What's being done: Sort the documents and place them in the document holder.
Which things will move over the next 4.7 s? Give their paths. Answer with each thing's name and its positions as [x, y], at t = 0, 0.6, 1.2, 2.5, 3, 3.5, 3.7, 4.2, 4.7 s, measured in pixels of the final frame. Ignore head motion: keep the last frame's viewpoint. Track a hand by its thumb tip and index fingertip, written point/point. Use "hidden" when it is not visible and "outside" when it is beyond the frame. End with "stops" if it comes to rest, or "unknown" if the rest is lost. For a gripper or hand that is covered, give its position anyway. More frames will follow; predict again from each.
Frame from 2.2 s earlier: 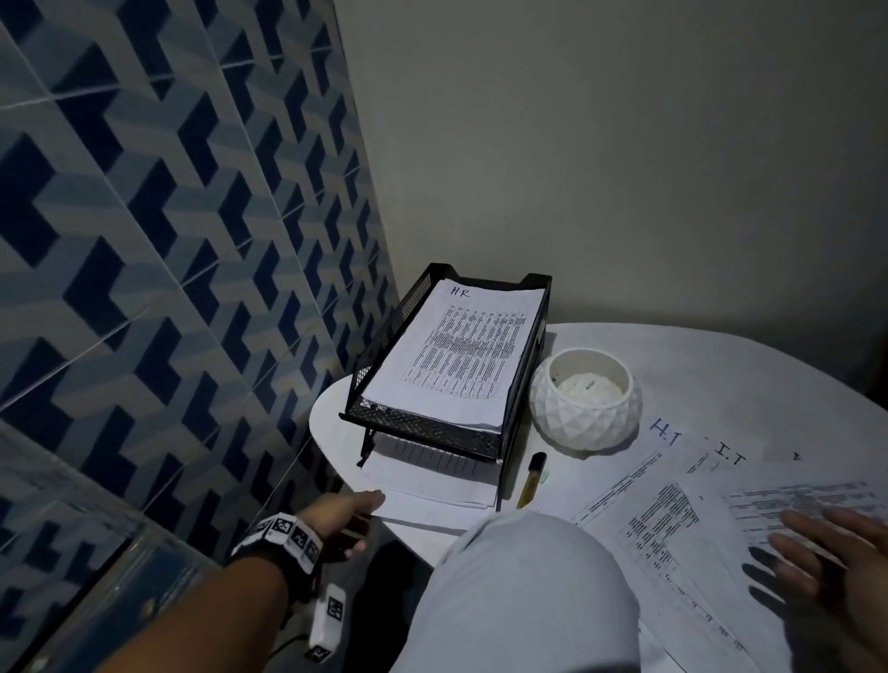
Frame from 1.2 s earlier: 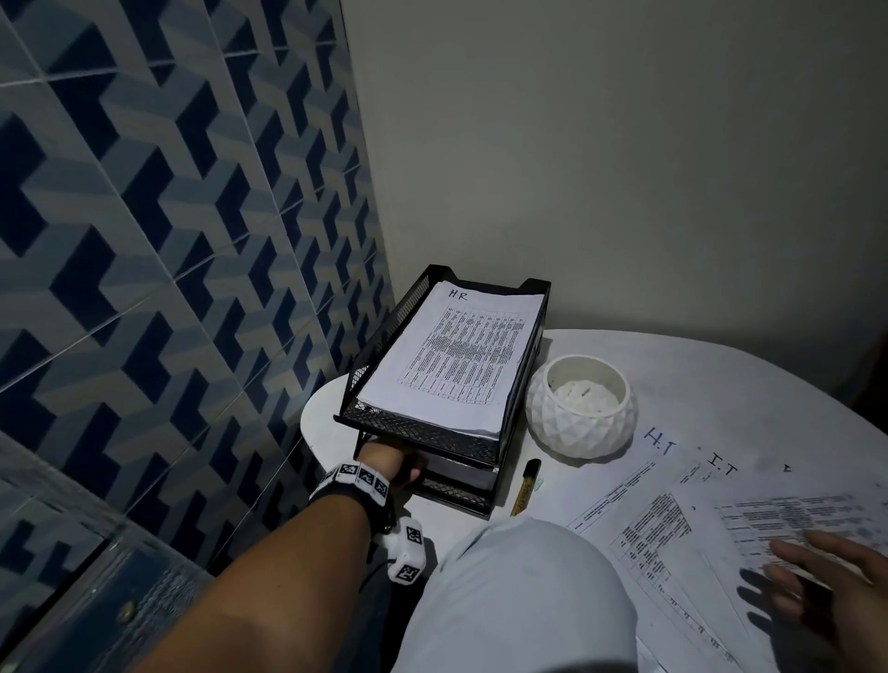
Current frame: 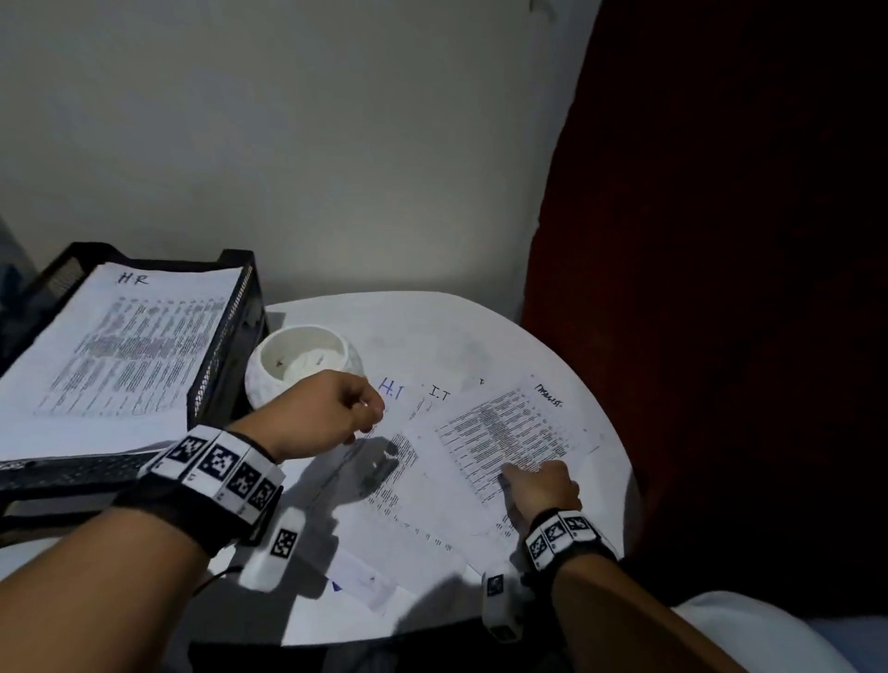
printed sheet headed Task list: [502, 447] [516, 449] [526, 463] [365, 383] [354, 400] hidden hidden hidden hidden
printed sheet headed I.T.: [400, 465] [400, 465] [400, 465] [487, 467] [481, 404] [381, 416] [356, 395] [349, 378] hidden
printed sheet headed Task list: hidden [444, 454] [444, 454] [444, 454] [459, 456] [471, 458] [472, 461] [455, 390] [313, 379]
printed sheet headed I.T.: hidden hidden hidden hidden hidden hidden [405, 476] [405, 476] [434, 475]
left hand: [375, 409]/[379, 417] [371, 397]/[376, 402] [370, 417]/[373, 423] [315, 378]/[309, 394] [313, 410]/[322, 413] [321, 407]/[330, 413] [293, 384]/[303, 390] [304, 392]/[315, 389] [301, 376]/[310, 378]
right hand: [502, 465]/[541, 473] [533, 490]/[570, 475] [571, 498]/[564, 486] [539, 498]/[530, 512] [514, 445]/[509, 428] [481, 468]/[508, 458] [504, 509]/[559, 478] [494, 432]/[494, 419] [435, 439]/[453, 437]

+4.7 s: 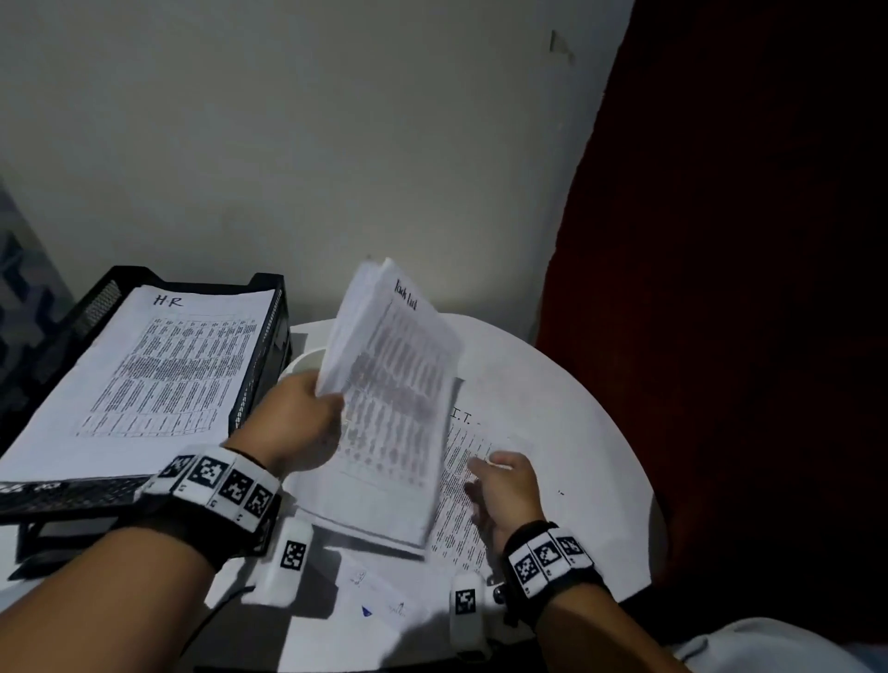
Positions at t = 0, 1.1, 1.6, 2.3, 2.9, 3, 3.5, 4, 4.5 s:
printed sheet headed Task list: [388, 409] [332, 389] hidden hidden hidden hidden hidden hidden hidden
printed sheet headed I.T.: [465, 500] [500, 401] [396, 395] [336, 371] [373, 375] [390, 373] hidden hidden hidden
printed sheet headed H.R. in blue: [386, 583] [386, 583] [386, 583] [421, 498] [537, 402] [523, 396] [491, 419] [527, 434] [538, 410]
left hand: [339, 399]/[346, 402] [293, 373]/[304, 374] [331, 344]/[345, 360] [279, 366]/[295, 359] [316, 375]/[334, 368] [341, 386]/[364, 372] [422, 412]/[432, 395] [445, 440]/[444, 404] [436, 412]/[436, 424]
right hand: [464, 463]/[481, 460] [553, 438]/[558, 417] [455, 435]/[455, 423] [430, 518]/[487, 472] [568, 434]/[562, 414] [558, 432]/[549, 411] [535, 442]/[529, 413] [562, 455]/[579, 433] [564, 452]/[565, 428]

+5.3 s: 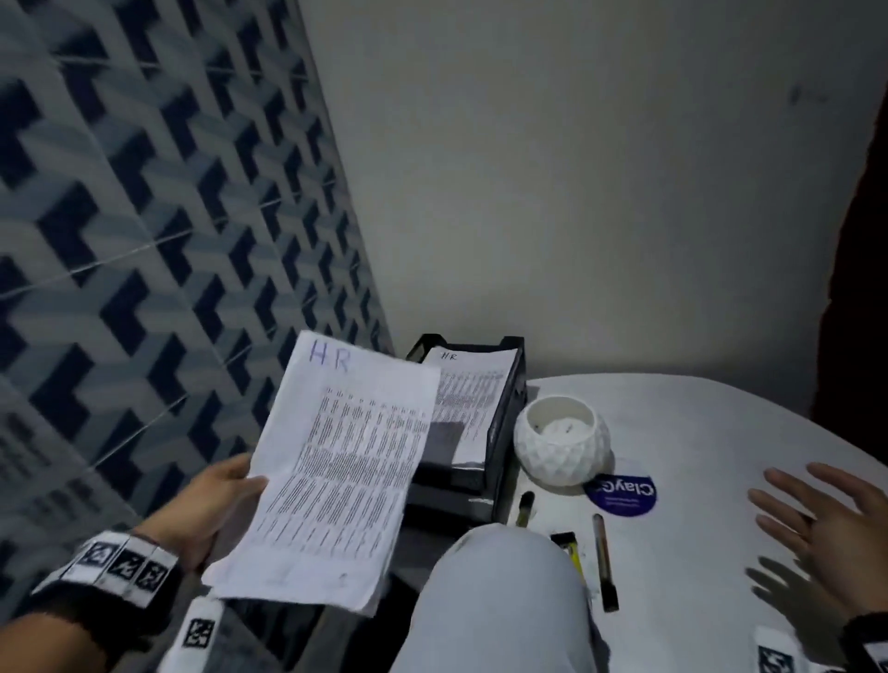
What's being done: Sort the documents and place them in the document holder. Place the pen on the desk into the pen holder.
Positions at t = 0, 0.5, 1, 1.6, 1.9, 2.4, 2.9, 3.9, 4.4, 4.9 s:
printed sheet headed H.R. in blue: [337, 472] [299, 597] [412, 525] [416, 523] [448, 504] [452, 508] hidden hidden hidden hidden
white faceted pen holder: [562, 441] [562, 441] [562, 441] [562, 441] [562, 441] [562, 441] [562, 441] [618, 434] [703, 482] [699, 488]
left hand: [259, 491]/[279, 475] [205, 621]/[226, 607] [374, 483]/[367, 493] [361, 534]/[361, 536] [404, 484]/[404, 491] [415, 502]/[407, 496] [401, 460]/[397, 472] [596, 467]/[599, 444] [607, 465]/[643, 448] [560, 538]/[548, 526]

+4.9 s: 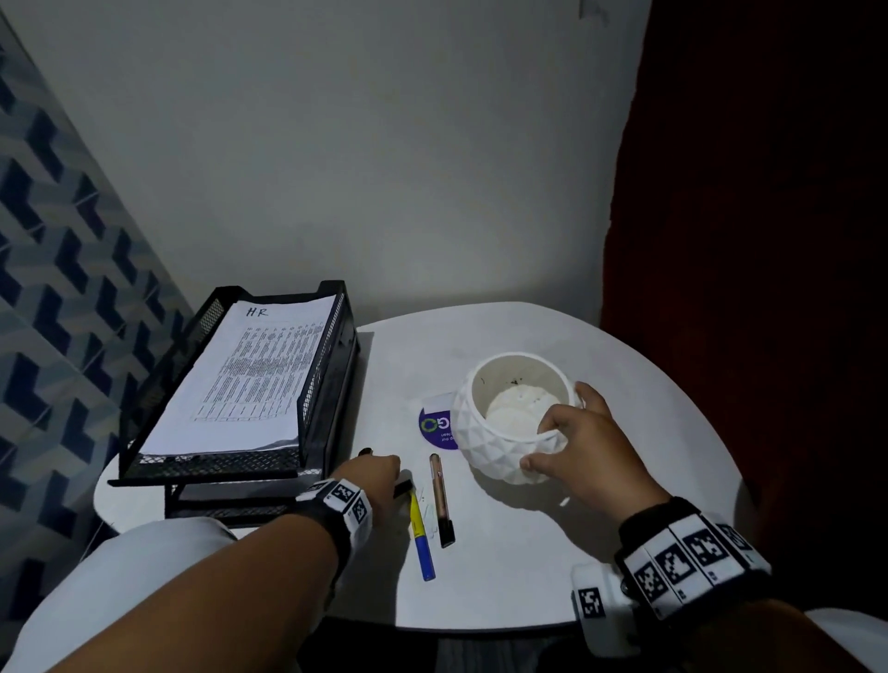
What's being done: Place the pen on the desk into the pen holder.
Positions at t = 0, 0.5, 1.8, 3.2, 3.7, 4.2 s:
white faceted pen holder: [513, 418] [514, 421] [486, 443] [503, 441] [488, 448] [493, 455]
white marker with black cap: [400, 488] [411, 476] [494, 428] [516, 430] [504, 433] [511, 415]
yellow and blue pen: [420, 534] [423, 547] [510, 432] [524, 439] [512, 442] [515, 432]
gold marker with black cap: [365, 454] [365, 454] hidden [376, 470] [434, 333] [502, 433]
copper marker with black cap: [441, 500] [441, 500] [441, 500] [361, 461] [422, 339] [479, 422]
left hand: [398, 490]/[387, 480] [425, 497]/[404, 487] [430, 379]/[448, 368] [369, 477]/[354, 477] [451, 351]/[444, 344] [465, 419]/[490, 380]
right hand: [524, 468]/[542, 447] [522, 469]/[539, 449] [499, 489]/[508, 464] [514, 486]/[532, 466] [505, 491]/[518, 469] [504, 492]/[515, 474]

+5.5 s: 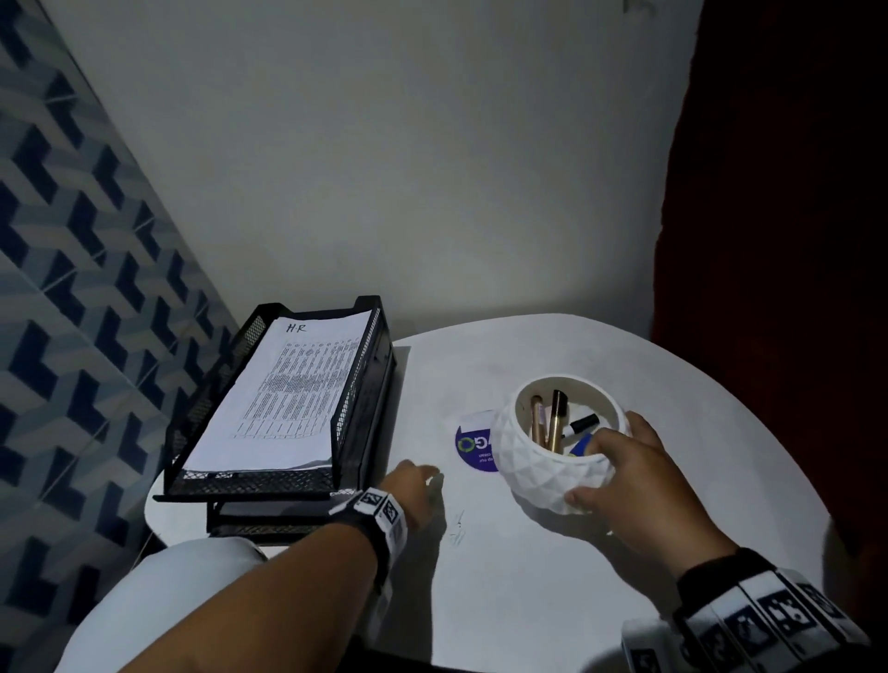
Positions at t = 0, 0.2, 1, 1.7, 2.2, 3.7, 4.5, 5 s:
white faceted pen holder: [559, 445] [555, 448] [531, 468] [547, 461] [546, 464] [545, 467] stops
white marker with black cap: [577, 427] [572, 430] [550, 445] [563, 442] [563, 444] [564, 446] [561, 450] [559, 451]
yellow and blue pen: [581, 445] [576, 448] [556, 463] [570, 460] [570, 462] [570, 465] stops
gold marker with black cap: [556, 420] [551, 423] [530, 443] [542, 439] [543, 441] [544, 444] [541, 446] [539, 449]
copper marker with black cap: [538, 420] [529, 422] [507, 445] [519, 444] [523, 447] [524, 450] stops
small paper clip: [431, 480] [437, 468] [468, 404] hidden hidden hidden hidden hidden
left hand: [437, 492]/[437, 491] [424, 513]/[431, 508] [465, 414]/[465, 408] [453, 563]/[447, 541] [454, 516]/[452, 523] [449, 523]/[455, 520] [453, 517]/[452, 527] [472, 508]/[461, 521]
right hand: [563, 498]/[585, 468] [561, 502]/[580, 469] [551, 525]/[564, 492] [561, 519]/[577, 484] [562, 522]/[578, 485] [562, 526]/[577, 490] stops

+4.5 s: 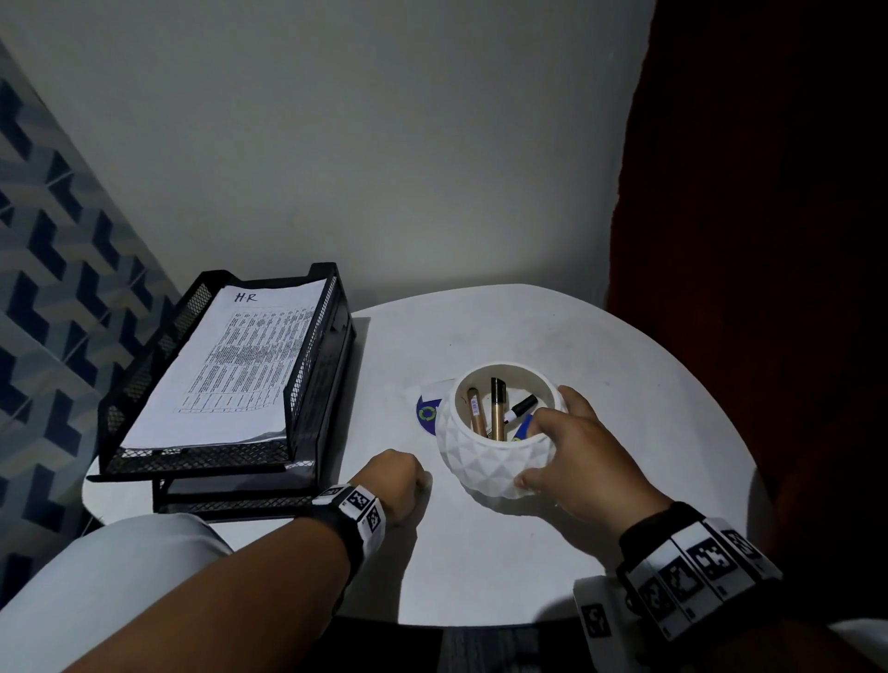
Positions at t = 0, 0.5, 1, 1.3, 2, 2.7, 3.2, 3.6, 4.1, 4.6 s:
white faceted pen holder: [499, 430] [497, 433] [498, 434] [500, 432] [500, 433] [497, 438] [498, 438] [500, 436] [492, 439] [472, 462]
white marker with black cap: [518, 411] [515, 412] [516, 414] [518, 411] [517, 413] [515, 416] [517, 417] [519, 416] [512, 419] [490, 442]
yellow and blue pen: [523, 427] [521, 430] [522, 431] [525, 429] [524, 430] [519, 434] [521, 436] [523, 435] [515, 440] [498, 458]
gold marker with black cap: [498, 408] [496, 411] [497, 412] [500, 409] [499, 411] [496, 414] [495, 415] [497, 415] [490, 419] [464, 441]
copper marker with black cap: [476, 412] [475, 413] [475, 415] [478, 412] [476, 415] [473, 419] [475, 419] [476, 419] [470, 425] [448, 446]
left hand: [414, 482]/[413, 492] [433, 473]/[422, 486] [418, 500]/[417, 501] [424, 489]/[416, 502] [415, 493]/[414, 494] [433, 382]/[439, 382] [407, 425]/[422, 430] [390, 520]/[397, 520] [403, 407]/[412, 408] [364, 467]/[379, 456]
right hand: [515, 484]/[530, 452] [515, 485]/[529, 452] [514, 485]/[528, 453] [517, 486]/[531, 451] [516, 486]/[530, 454] [514, 489]/[527, 457] [516, 490]/[527, 457] [517, 489]/[526, 454] [512, 494]/[524, 460] [496, 519]/[498, 471]

